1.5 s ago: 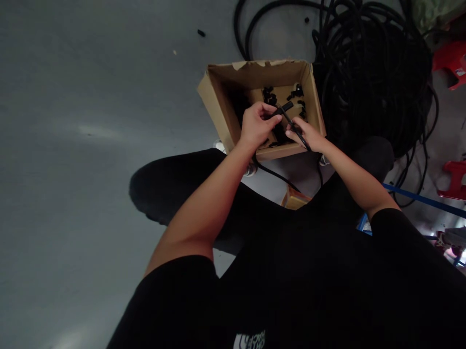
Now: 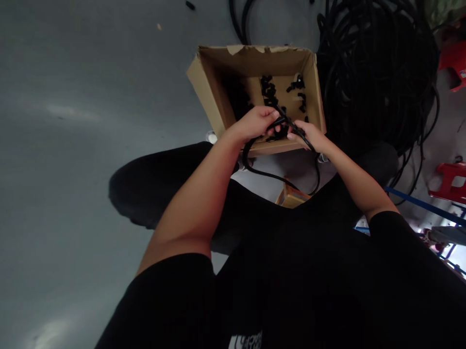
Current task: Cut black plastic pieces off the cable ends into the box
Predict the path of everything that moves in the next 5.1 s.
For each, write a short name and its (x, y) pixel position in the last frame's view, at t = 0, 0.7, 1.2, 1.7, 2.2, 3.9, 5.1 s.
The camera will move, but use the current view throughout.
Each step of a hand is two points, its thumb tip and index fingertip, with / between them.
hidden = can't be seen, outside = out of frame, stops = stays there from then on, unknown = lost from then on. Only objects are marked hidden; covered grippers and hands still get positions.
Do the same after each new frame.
left hand: (293, 112)/(278, 124) (295, 109)/(279, 111) (300, 118)/(282, 118) (301, 113)/(282, 117) (297, 123)/(284, 127) (299, 123)/(284, 114) (292, 120)/(283, 118)

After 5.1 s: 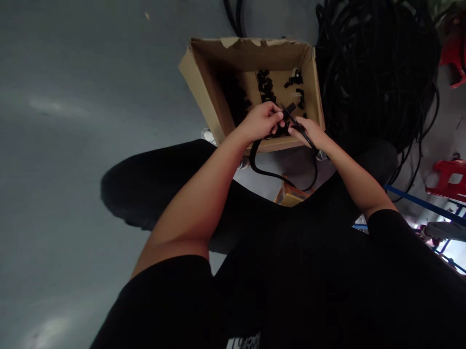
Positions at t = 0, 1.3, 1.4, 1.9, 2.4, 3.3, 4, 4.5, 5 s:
black corrugated cable tubing: (262, 173) (264, 172) (264, 172) (267, 172) (271, 170) (272, 176) (268, 178) (265, 179) (263, 174)
black-handled scissors: (296, 124) (295, 126) (294, 126) (292, 125) (298, 120) (297, 126) (291, 136) (290, 121) (290, 121)
left hand: (290, 117)/(281, 115) (285, 123)/(284, 116) (284, 123)/(284, 117) (281, 110)/(276, 106) (286, 106)/(282, 102) (292, 113)/(280, 112) unknown

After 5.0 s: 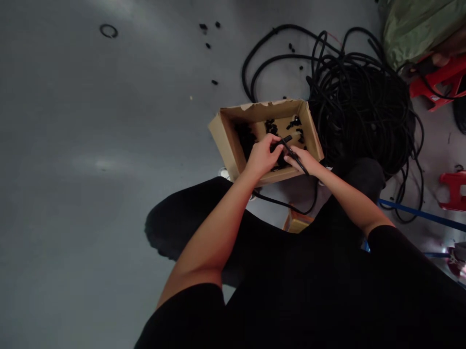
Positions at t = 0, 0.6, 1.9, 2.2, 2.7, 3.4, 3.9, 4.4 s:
left hand: (280, 147)/(280, 144) (284, 150)/(275, 151) (292, 146)/(278, 146) (292, 146)/(280, 147) (288, 145)/(278, 147) (288, 151)/(281, 150) (286, 154)/(281, 160) (286, 153)/(282, 159)
right hand: (282, 159)/(287, 157) (283, 163)/(287, 160) (285, 161)/(288, 158) (285, 161)/(289, 158) (281, 158)/(289, 159) (283, 160)/(289, 158) (293, 166)/(294, 165) (292, 166)/(294, 164)

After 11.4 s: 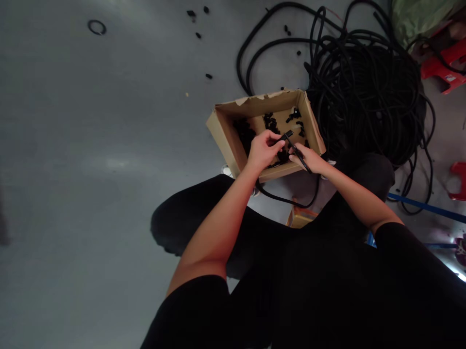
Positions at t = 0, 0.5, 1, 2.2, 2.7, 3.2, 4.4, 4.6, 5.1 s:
black corrugated cable tubing: (269, 195) (269, 196) (263, 205) (265, 205) (262, 201) (269, 195) (267, 200) (266, 201) (263, 201)

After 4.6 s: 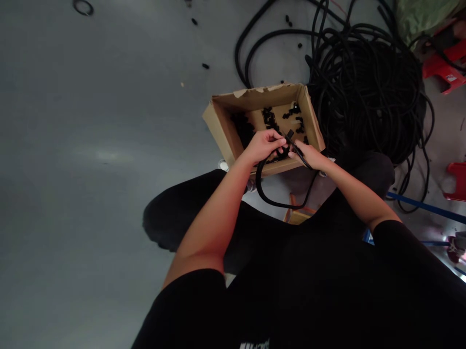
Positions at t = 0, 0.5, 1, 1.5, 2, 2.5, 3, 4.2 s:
black corrugated cable tubing: (264, 197) (261, 197) (269, 189) (270, 190) (269, 190) (266, 194) (263, 195) (271, 188)
left hand: (291, 141)/(280, 143) (281, 139)/(276, 140) (291, 141)/(273, 136) (291, 142)/(278, 139) (289, 139)/(277, 137) (287, 140)/(280, 141) (287, 142)/(278, 147) (293, 141)/(280, 139)

